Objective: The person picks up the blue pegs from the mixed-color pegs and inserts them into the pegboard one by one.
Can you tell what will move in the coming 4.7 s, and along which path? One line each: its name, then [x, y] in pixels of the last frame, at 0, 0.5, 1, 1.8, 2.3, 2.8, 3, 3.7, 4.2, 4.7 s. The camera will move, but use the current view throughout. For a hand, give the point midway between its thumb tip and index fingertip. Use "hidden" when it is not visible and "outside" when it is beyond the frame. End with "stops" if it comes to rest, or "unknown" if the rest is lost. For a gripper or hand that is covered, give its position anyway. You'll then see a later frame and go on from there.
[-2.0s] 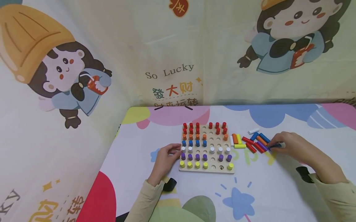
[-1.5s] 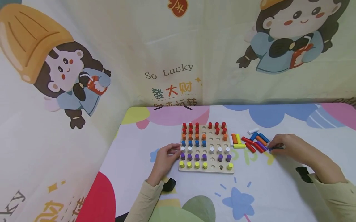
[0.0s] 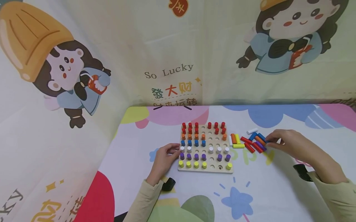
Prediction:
blue wooden peg: [273, 141] [270, 137] [261, 134] [247, 132] [243, 131] [236, 131] [233, 132] [226, 132] [221, 134] [216, 135]
right hand: [268, 147] [267, 143] [259, 140] [246, 136] [242, 135] [236, 134] [234, 135] [226, 134] [220, 135] [216, 136]

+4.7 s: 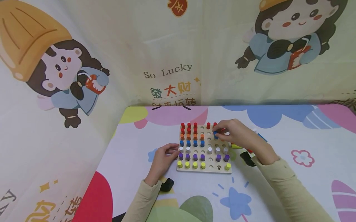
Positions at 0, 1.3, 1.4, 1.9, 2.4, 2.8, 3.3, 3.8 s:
blue wooden peg: [215, 135] [209, 142] stops
right hand: [215, 136] [209, 143] [209, 143] stops

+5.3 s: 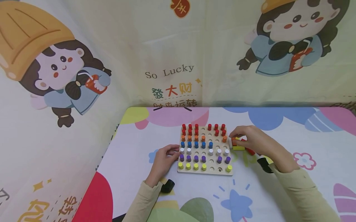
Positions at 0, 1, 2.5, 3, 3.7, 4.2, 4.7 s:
blue wooden peg: [253, 138] [253, 138] [253, 139] [253, 138] [248, 134] [245, 133] [239, 133]
right hand: [233, 143] [246, 142] [253, 143] [251, 142] [245, 138] [243, 138] [239, 138]

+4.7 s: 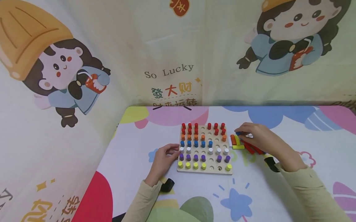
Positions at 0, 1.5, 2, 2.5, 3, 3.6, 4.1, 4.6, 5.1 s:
blue wooden peg: [240, 133] [228, 136] [224, 137] [221, 139] [219, 140] [218, 143] stops
right hand: [239, 138] [228, 138] [226, 140] [222, 141] [221, 143] [219, 146] stops

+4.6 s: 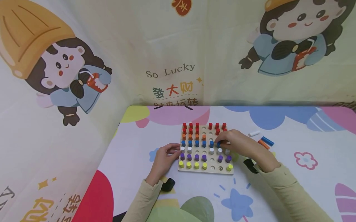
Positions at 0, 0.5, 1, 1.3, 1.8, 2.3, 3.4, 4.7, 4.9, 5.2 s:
right hand: [219, 148] [220, 147] [225, 147] [230, 145] [239, 144] [244, 144] [260, 142] [267, 143] stops

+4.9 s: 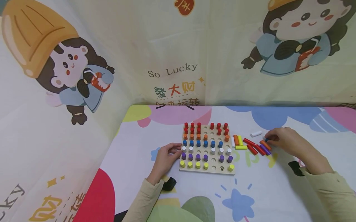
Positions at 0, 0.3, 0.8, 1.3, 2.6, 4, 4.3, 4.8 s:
blue wooden peg: [269, 139] [268, 138] [265, 136] [261, 136] [244, 137] [232, 142] [231, 142] [228, 143]
right hand: [269, 143] [267, 142] [263, 141] [260, 140] [244, 142] [232, 143] [231, 144] [229, 145]

